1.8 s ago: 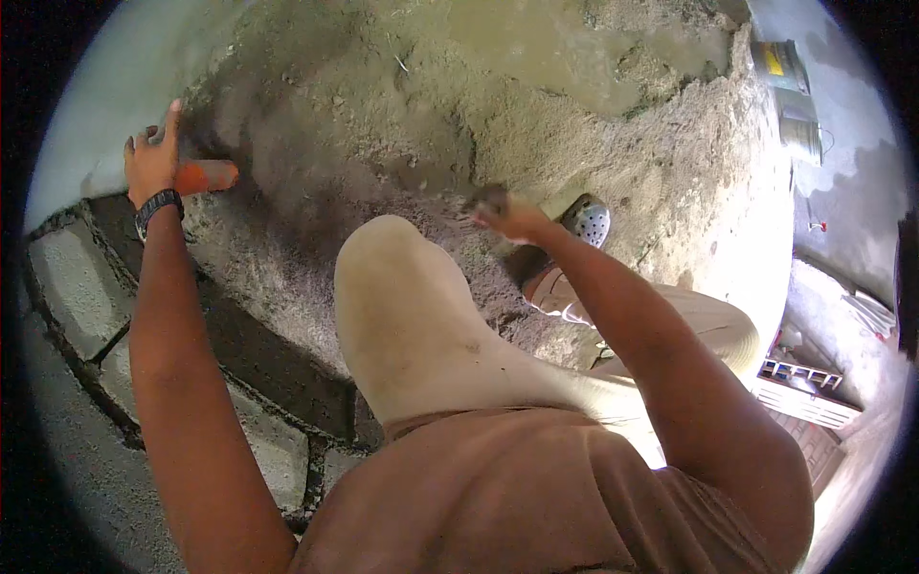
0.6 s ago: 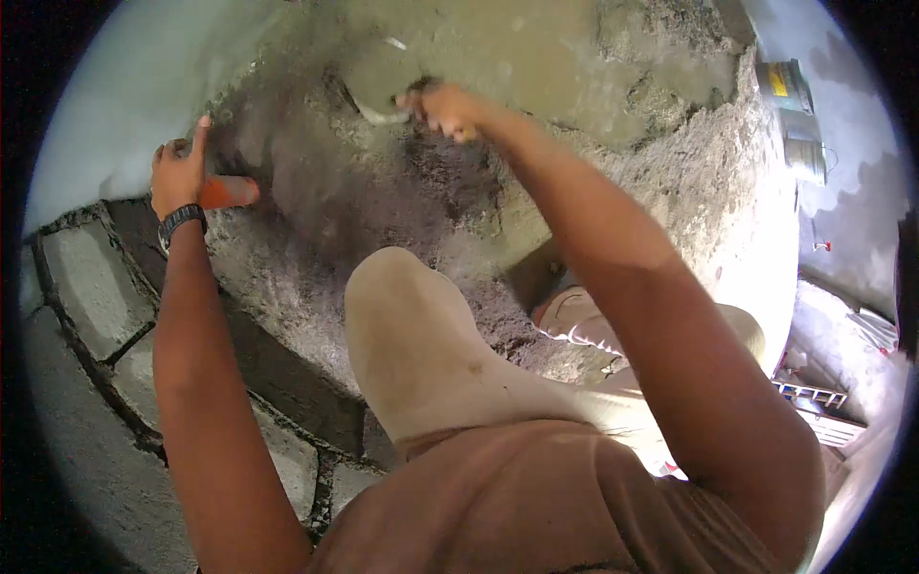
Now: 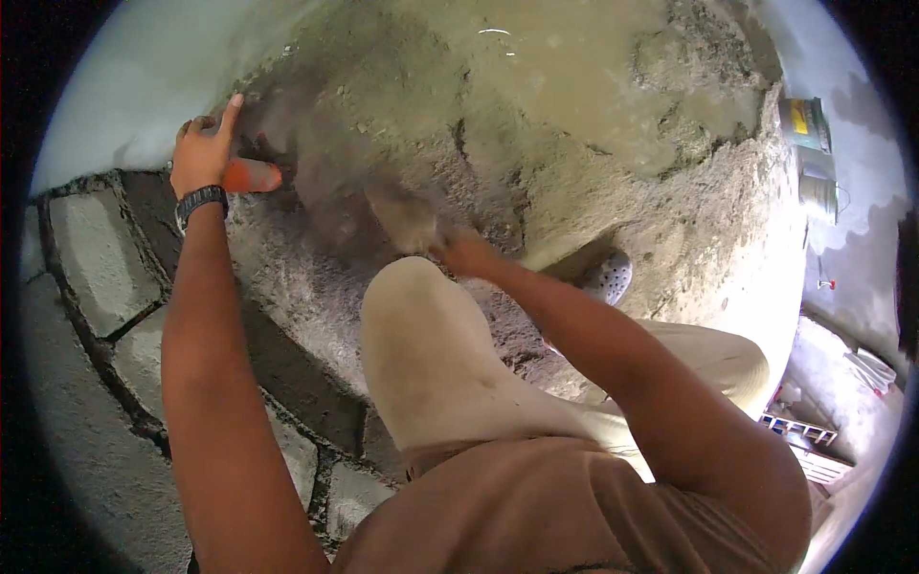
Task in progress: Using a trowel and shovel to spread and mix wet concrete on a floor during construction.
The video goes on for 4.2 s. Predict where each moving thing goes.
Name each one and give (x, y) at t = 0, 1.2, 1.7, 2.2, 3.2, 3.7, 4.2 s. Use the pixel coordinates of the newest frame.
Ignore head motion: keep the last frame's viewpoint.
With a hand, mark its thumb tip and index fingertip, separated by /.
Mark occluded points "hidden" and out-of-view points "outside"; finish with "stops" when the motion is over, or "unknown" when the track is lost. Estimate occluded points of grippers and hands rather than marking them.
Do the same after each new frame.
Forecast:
metal trowel with yellow-tipped handle: (412, 225) (548, 311) (558, 278) (536, 264) (497, 233) (508, 195) (454, 186)
right hand: (425, 243)/(438, 225) (572, 318)/(578, 300) (575, 299)/(574, 287) (559, 268)/(572, 270) (517, 236)/(527, 245) (541, 199)/(551, 205) (481, 197)/(485, 199)

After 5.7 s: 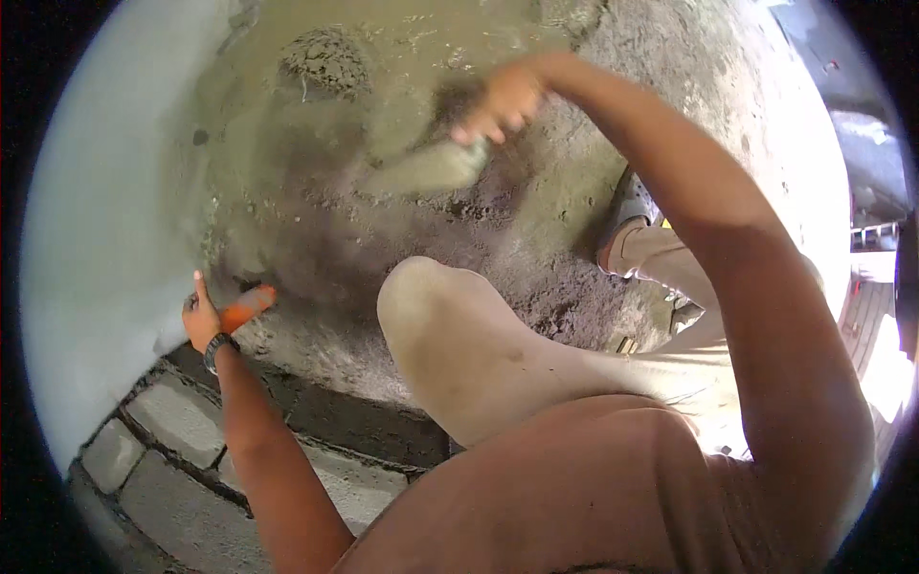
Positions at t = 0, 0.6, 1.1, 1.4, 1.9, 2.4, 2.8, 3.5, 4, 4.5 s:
metal trowel with yellow-tipped handle: (442, 165) (459, 177) (407, 160) (535, 244) (384, 180) (377, 200) (431, 226) (237, 141) (365, 239) (240, 127)
right hand: (469, 128)/(490, 131) (478, 161)/(489, 154) (435, 145)/(436, 147) (553, 233)/(574, 218) (402, 157)/(429, 140) (391, 202)/(405, 195) (452, 231)/(465, 215) (254, 119)/(275, 127) (378, 243)/(393, 234) (255, 126)/(267, 128)

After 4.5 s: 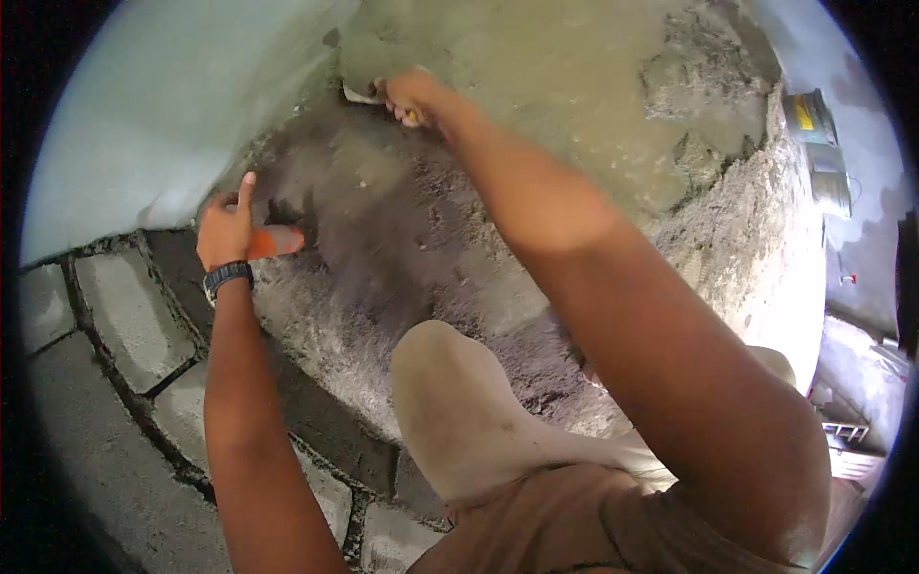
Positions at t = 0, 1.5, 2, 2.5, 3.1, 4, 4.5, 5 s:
metal trowel with yellow-tipped handle: (359, 86) (722, 297) (730, 290) (687, 287) (697, 312) (729, 261) (672, 269) (682, 220)
left hand: (251, 177)/(231, 200) (441, 302)/(414, 256) (653, 367)/(636, 280) (742, 373)/(735, 309) (733, 385)/(733, 316) (730, 377)/(724, 322) (733, 397)/(733, 330) (731, 417)/(733, 351)
right hand: (375, 95)/(383, 105) (717, 306)/(711, 318) (699, 287)/(692, 293) (695, 296)/(699, 295) (683, 304)/(678, 312) (680, 260)/(685, 264) (663, 269)/(656, 273) (666, 239)/(665, 239)

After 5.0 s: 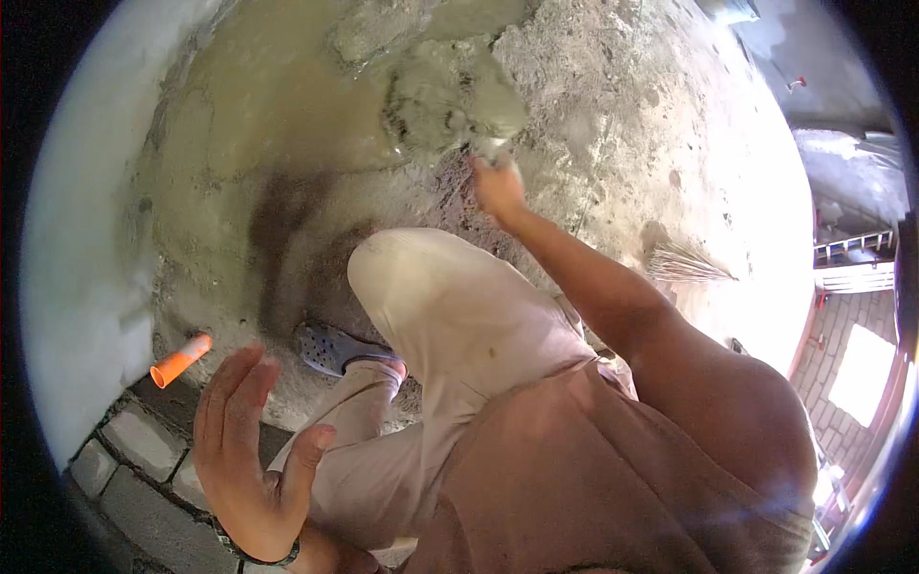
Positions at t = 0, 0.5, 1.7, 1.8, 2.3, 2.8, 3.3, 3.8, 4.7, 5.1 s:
metal trowel with yellow-tipped handle: (495, 126) (482, 216) (598, 84) (603, 151) (548, 259) (446, 185) (571, 226) (459, 181) (491, 153) (430, 143)
left hand: (329, 432)/(264, 368) (338, 449)/(285, 390) (492, 368)/(502, 335) (492, 381)/(501, 353) (523, 395)/(529, 354) (509, 302)/(507, 269) (512, 309)/(503, 275) (495, 290)/(489, 264) (487, 301)/(484, 270) (498, 295)/(491, 265)
right hand: (480, 158)/(488, 157) (490, 210)/(488, 213) (581, 94)/(584, 118) (590, 157)/(586, 183) (532, 258)/(526, 284) (432, 185)/(428, 206) (540, 231)/(544, 238) (432, 178)/(430, 188) (481, 143)/(474, 158) (413, 141)/(426, 157)

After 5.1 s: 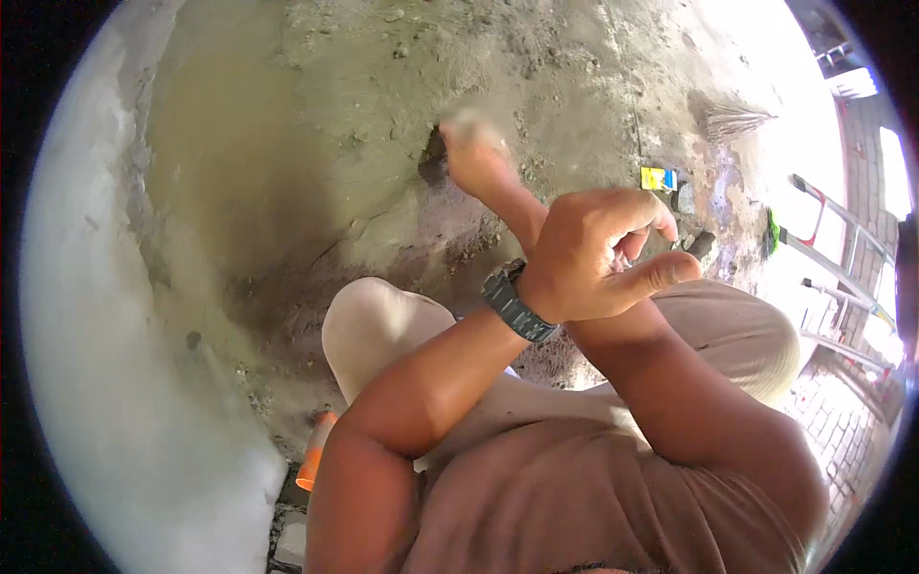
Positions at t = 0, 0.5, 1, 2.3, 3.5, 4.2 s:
metal trowel with yellow-tipped handle: (465, 112) (366, 175) (595, 187) (285, 182) (432, 211) (485, 282)
left hand: (693, 268)/(661, 233) (695, 263)/(659, 229) (703, 312)/(670, 265) (623, 347)/(569, 298) (574, 354)/(558, 324) (562, 347)/(548, 318)
right hand: (448, 119)/(466, 128) (392, 191)/(404, 176) (601, 208)/(591, 219) (312, 195)/(324, 165) (451, 204)/(452, 173) (488, 252)/(504, 233)

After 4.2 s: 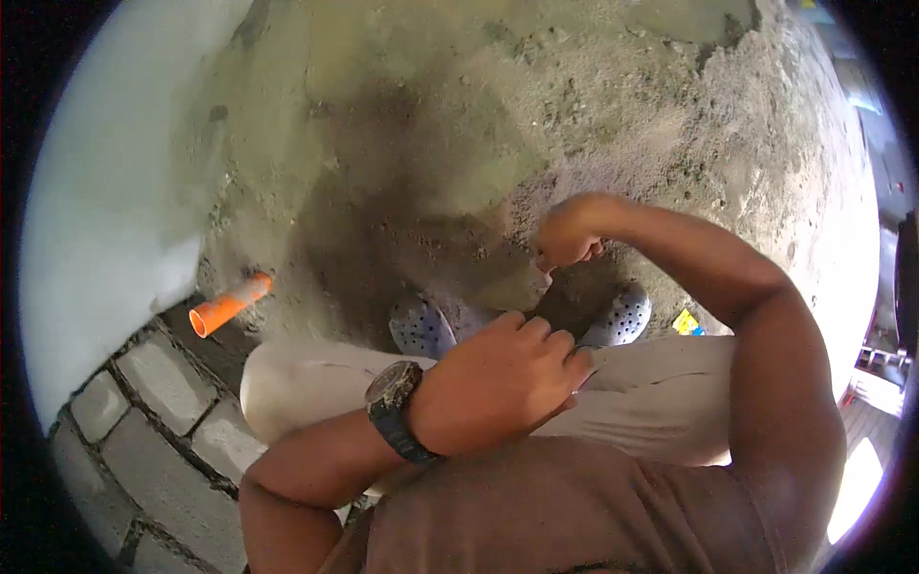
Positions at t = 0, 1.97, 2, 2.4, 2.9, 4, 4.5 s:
metal trowel with yellow-tipped handle: (514, 287) (332, 131) (324, 120) (324, 235) (278, 77) (591, 274) (586, 231)
left hand: (564, 395)/(572, 360) (566, 396)/(566, 376) (565, 396)/(565, 376) (591, 380)/(570, 356) (563, 386)/(548, 353) (582, 427)/(590, 391) (590, 422)/(597, 390)
right hand: (540, 265)/(563, 261) (345, 124)/(384, 131) (341, 122)/(380, 128) (331, 233)/(359, 236) (289, 59)/(296, 74) (624, 248)/(637, 234) (618, 231)/(625, 210)

